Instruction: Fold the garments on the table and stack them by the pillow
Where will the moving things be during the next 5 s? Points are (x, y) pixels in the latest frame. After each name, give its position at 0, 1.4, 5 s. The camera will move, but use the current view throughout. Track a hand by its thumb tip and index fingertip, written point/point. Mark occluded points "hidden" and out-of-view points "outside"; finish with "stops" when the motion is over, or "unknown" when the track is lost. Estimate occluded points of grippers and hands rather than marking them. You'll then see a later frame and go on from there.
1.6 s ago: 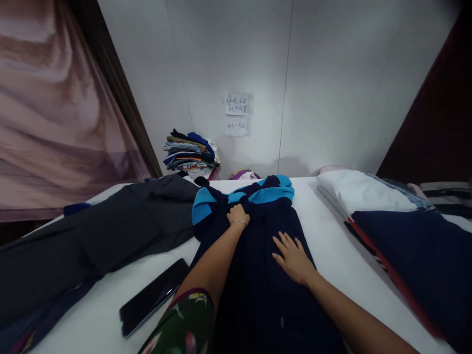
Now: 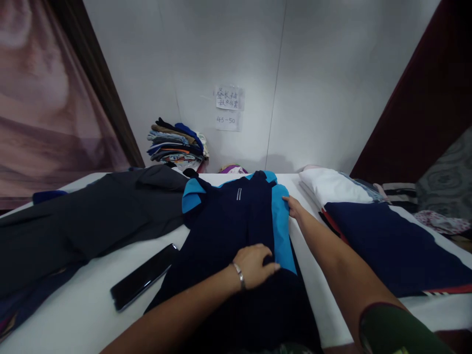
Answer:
navy and turquoise hooded jacket: (236, 251) (234, 257) (252, 219)
left hand: (278, 267)/(274, 258) (266, 244)/(261, 232) (168, 230)/(174, 227)

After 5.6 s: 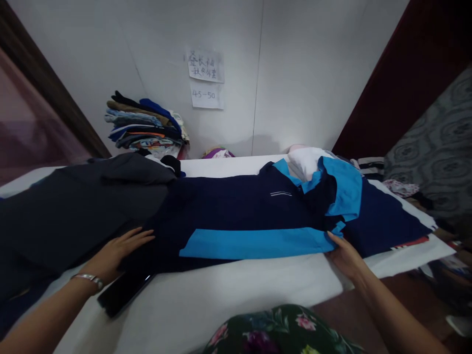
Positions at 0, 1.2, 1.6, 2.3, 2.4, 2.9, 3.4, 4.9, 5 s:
navy and turquoise hooded jacket: (240, 216) (253, 215) (254, 210) (249, 209) (248, 211) (254, 208) (252, 214) (245, 230) (243, 226)
left hand: (127, 263)/(153, 237) (233, 219)/(233, 214) (229, 202)/(226, 206) (253, 253)/(254, 236) (252, 259)/(255, 239) (224, 255)/(243, 242) (215, 249)/(238, 240) (189, 242)/(183, 233) (189, 243)/(183, 234)
right hand: (325, 233)/(325, 229) (311, 224)/(308, 227) (307, 216)/(304, 218) (299, 210)/(298, 213) (298, 211)/(297, 213) (340, 237)/(332, 224) (338, 224)/(331, 221) (291, 247)/(286, 230) (291, 246)/(287, 228)

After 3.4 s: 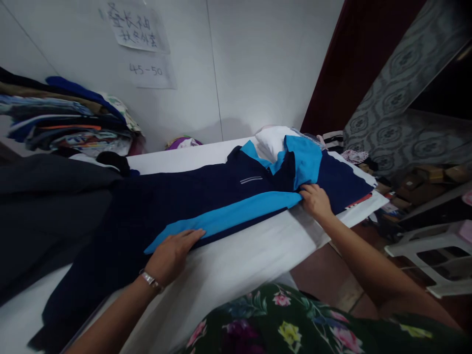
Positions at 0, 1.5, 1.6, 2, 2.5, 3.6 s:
navy and turquoise hooded jacket: (206, 206) (202, 224) (200, 221) (200, 221) (200, 221) (206, 217)
left hand: (180, 250)/(207, 233) (148, 250)/(141, 241) (149, 250)/(141, 241) (160, 240)/(153, 229) (173, 235)/(165, 224) (130, 193)/(118, 199)
right hand: (302, 197)/(297, 196) (263, 227)/(258, 212) (262, 226)/(258, 211) (244, 224)/(240, 207) (244, 211)/(241, 199) (230, 190)/(230, 182)

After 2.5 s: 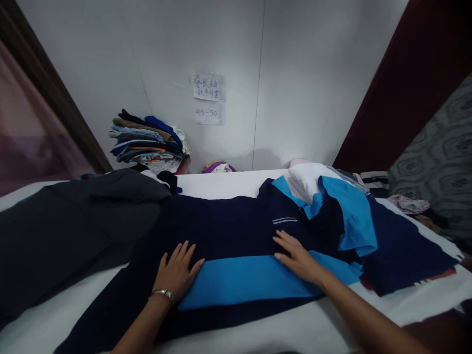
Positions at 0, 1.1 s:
left hand: (200, 261)/(195, 246) (176, 209)/(165, 212)
right hand: (277, 252)/(273, 235) (260, 221)/(261, 212)

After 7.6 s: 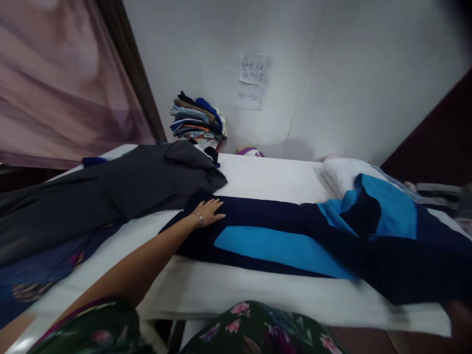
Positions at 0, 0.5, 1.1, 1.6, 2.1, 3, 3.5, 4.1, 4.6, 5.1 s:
navy and turquoise hooded jacket: (277, 236) (274, 232) (274, 229) (269, 234) (269, 233) (267, 233) (268, 236) (263, 237) (260, 238) (261, 232)
left hand: (223, 215)/(223, 204) (280, 218)/(282, 198) (287, 269)/(278, 267) unknown

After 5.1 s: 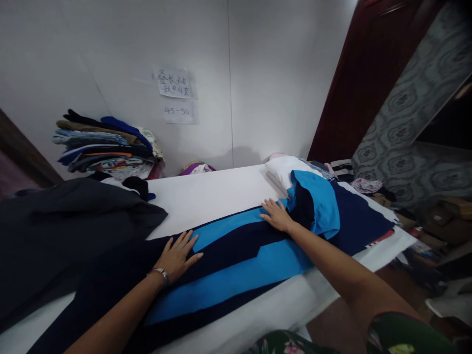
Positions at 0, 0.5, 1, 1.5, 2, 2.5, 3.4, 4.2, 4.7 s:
navy and turquoise hooded jacket: (221, 261) (221, 261) (225, 254) (226, 252) (205, 276) (199, 273) (194, 272) (199, 271) (199, 273)
left hand: (200, 253)/(199, 235) (210, 260)/(209, 238) (210, 267)/(209, 243) (210, 265)/(208, 243) (211, 266)/(210, 244) (200, 256)/(205, 242) (200, 255)/(204, 235) (227, 263)/(225, 242) (228, 262)/(225, 241)
right hand: (261, 217)/(262, 206) (241, 250)/(237, 230) (309, 188)/(312, 176) (320, 182)/(320, 181) (238, 259)/(228, 245) (236, 291)/(228, 265) (286, 247)/(285, 232) (261, 208)/(263, 194) (260, 213)/(261, 203)

